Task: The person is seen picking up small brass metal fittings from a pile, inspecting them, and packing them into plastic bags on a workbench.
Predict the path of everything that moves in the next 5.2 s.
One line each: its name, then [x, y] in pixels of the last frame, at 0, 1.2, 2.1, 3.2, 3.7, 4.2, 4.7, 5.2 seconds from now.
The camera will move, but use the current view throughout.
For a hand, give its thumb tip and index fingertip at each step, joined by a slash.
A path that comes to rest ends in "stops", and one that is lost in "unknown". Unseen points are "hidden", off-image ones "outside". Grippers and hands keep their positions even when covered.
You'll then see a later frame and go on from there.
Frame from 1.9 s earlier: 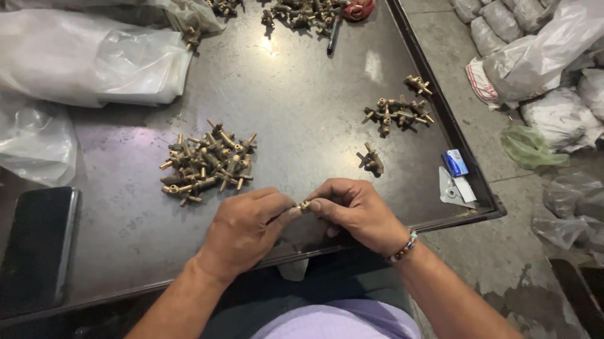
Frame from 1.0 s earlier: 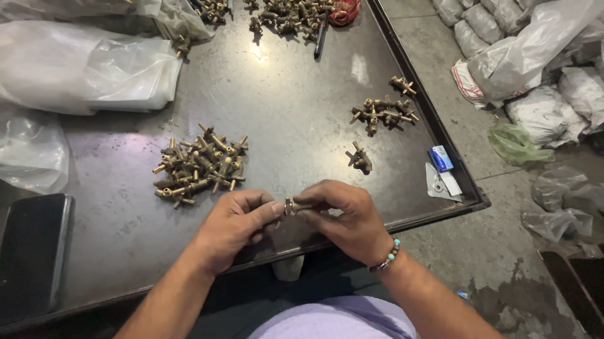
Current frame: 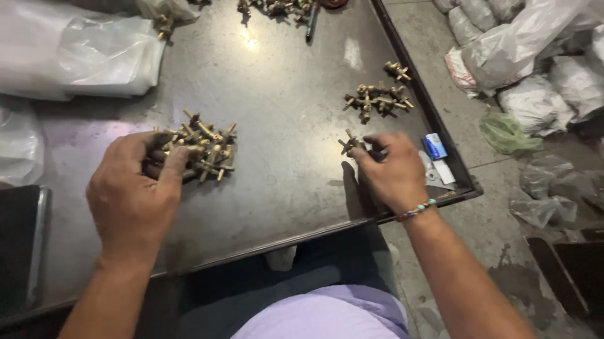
brass valve fitting: [357, 145] [300, 195] [303, 191] hidden hidden hidden hidden hidden
brass valve fitting: [353, 102] [353, 102] [353, 102] [355, 106] [302, 178] [284, 202] [284, 193] [283, 200]
brass valve fitting: [365, 105] [365, 105] [365, 105] [365, 101] [323, 155] [267, 228] stops
left hand: [191, 153]/[175, 148] [289, 199]/[281, 201] [293, 193]/[289, 198] [168, 157]/[226, 169] [270, 197]/[263, 170] [273, 208]/[269, 192] [271, 202]/[265, 197] [274, 202]/[266, 202]
right hand: [356, 151]/[368, 139] [309, 193]/[303, 199] [312, 189]/[305, 188] [358, 113]/[377, 106] [313, 178]/[308, 174] [296, 199]/[291, 199] [297, 188]/[291, 194] [294, 198]/[287, 198]

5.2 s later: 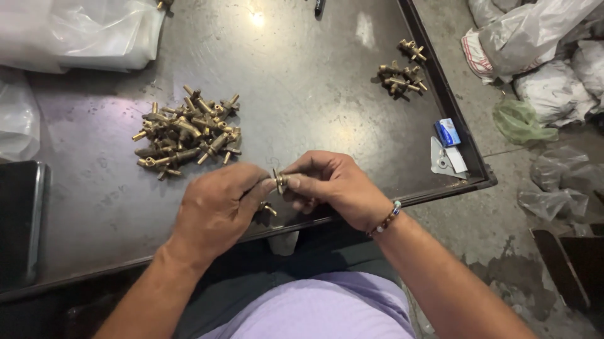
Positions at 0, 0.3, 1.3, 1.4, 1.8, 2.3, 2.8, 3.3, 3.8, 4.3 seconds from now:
brass valve fitting: [265, 207] [265, 207] [250, 200] [251, 203] [265, 200] [265, 197] [265, 195] [267, 192] [179, 153] hidden
brass valve fitting: [395, 86] [395, 86] [395, 86] [395, 86] [395, 86] [395, 86] [395, 86] [395, 86] [394, 92] [394, 120]
left hand: [272, 182]/[264, 181] [266, 184]/[260, 205] [186, 163]/[170, 154] [205, 184]/[195, 179] [262, 228]/[238, 218] [254, 205]/[248, 200] [250, 202]/[251, 218] [257, 200]/[257, 210] [192, 155]/[183, 160] [247, 185]/[233, 188]
right hand: [294, 179]/[286, 179] [295, 190]/[286, 173] [242, 214]/[257, 197] [243, 213]/[257, 201] [265, 195]/[263, 189] [280, 184]/[273, 193] [275, 194]/[268, 185] [280, 190]/[279, 194] [378, 100]/[387, 84] [378, 129]/[394, 122]

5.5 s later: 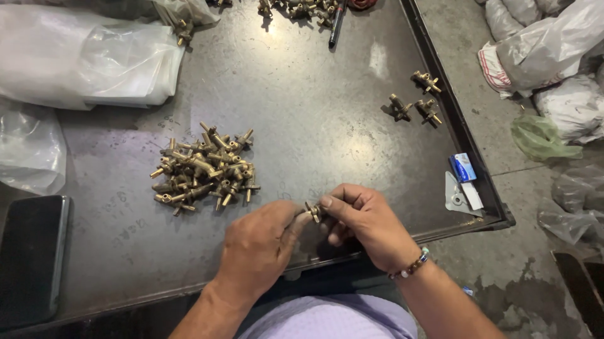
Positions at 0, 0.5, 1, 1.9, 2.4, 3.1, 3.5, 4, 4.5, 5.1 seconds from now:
brass valve fitting: [399, 107] [399, 107] [399, 107] [403, 94] [327, 187] [314, 214] [308, 217] [310, 217] [193, 166] hidden
brass valve fitting: [428, 112] [428, 112] [428, 112] [428, 112] [428, 112] [428, 112] [428, 112] [428, 112] [430, 107] [339, 172]
left hand: [306, 218]/[298, 215] [303, 212]/[296, 227] [304, 217]/[302, 234] [205, 180]/[194, 175] [295, 219]/[283, 193] [307, 221]/[289, 229] [292, 215]/[296, 236] [298, 223]/[290, 224] [194, 169]/[187, 178] [294, 212]/[291, 203]
right hand: [326, 200]/[323, 213] [324, 210]/[319, 204] [329, 216]/[322, 202] [393, 101]/[408, 89] [336, 173]/[328, 176] [317, 199]/[320, 222] [314, 217]/[309, 204] [321, 206]/[319, 224] [419, 106]/[435, 95] [350, 171]/[346, 167]

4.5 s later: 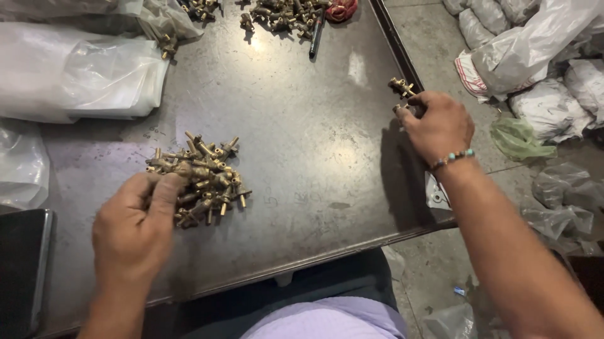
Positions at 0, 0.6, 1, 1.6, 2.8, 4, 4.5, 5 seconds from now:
brass valve fitting: [408, 112] [320, 177] [296, 207] [290, 208] [286, 215] hidden hidden hidden
brass valve fitting: [402, 88] [402, 88] [402, 88] [402, 88] [402, 88] [308, 178] [280, 204] [284, 213]
left hand: [180, 179]/[174, 188] [278, 217]/[276, 208] [282, 220]/[281, 220] [280, 218]/[268, 226] [276, 223]/[262, 222] [276, 220]/[269, 210] [267, 211]/[264, 213] [276, 218]/[266, 223]
right hand: [398, 112]/[412, 101] [332, 176]/[328, 172] [308, 201]/[304, 203] [299, 208]/[285, 199] [294, 201]/[293, 221] [322, 173]/[316, 172] [299, 200]/[294, 200] [294, 201]/[291, 211]

